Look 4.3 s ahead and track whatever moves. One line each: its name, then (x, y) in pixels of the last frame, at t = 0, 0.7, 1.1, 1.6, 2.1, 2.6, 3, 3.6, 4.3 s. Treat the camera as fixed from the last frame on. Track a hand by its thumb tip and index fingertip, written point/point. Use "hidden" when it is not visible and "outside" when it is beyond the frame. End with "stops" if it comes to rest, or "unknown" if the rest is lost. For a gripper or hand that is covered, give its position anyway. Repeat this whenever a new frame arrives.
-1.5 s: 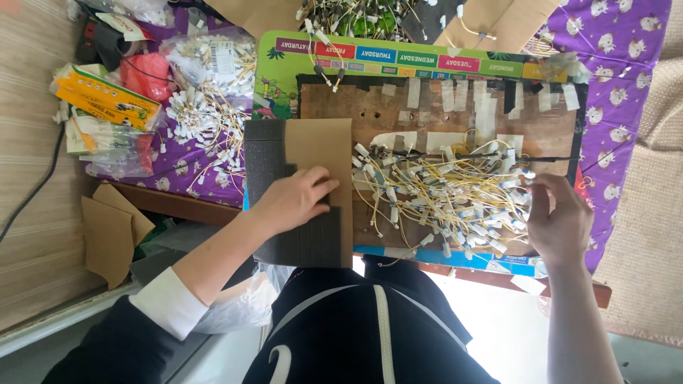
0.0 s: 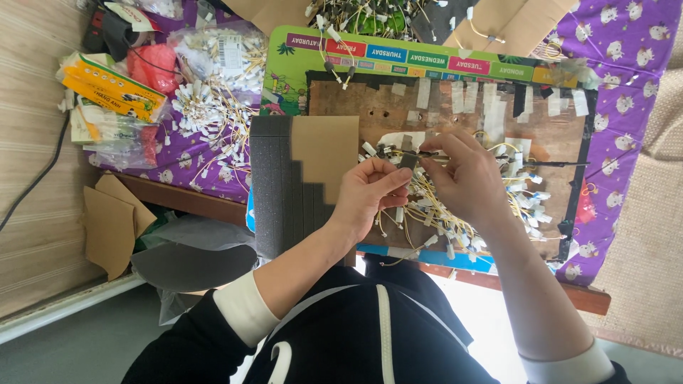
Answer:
yellow wire with white connectors: (420, 156) (420, 162) (421, 169) (422, 180) hidden hidden hidden hidden hidden
small dark gray foam strip: (408, 162) (420, 148) (419, 168) (422, 179) hidden hidden hidden hidden hidden
yellow wire with white connectors: hidden hidden hidden hidden hidden hidden (538, 247) (398, 156) (400, 151)
small dark gray foam strip: hidden hidden hidden hidden hidden hidden hidden (348, 216) (371, 136)
left hand: (410, 172)/(398, 173) (371, 130)/(419, 153) (428, 181)/(418, 147) (429, 193)/(434, 149) (348, 100)/(329, 75) (334, 227)/(348, 202) (331, 226)/(342, 213) (348, 225)/(340, 214) (384, 149)/(362, 142)
right hand: (426, 160)/(422, 147) (436, 163)/(432, 164) (438, 177)/(434, 174) (440, 183)/(435, 189) (567, 243)/(561, 231) (524, 234)/(525, 245) (567, 226)/(567, 224) (407, 158)/(398, 157) (409, 154)/(404, 153)

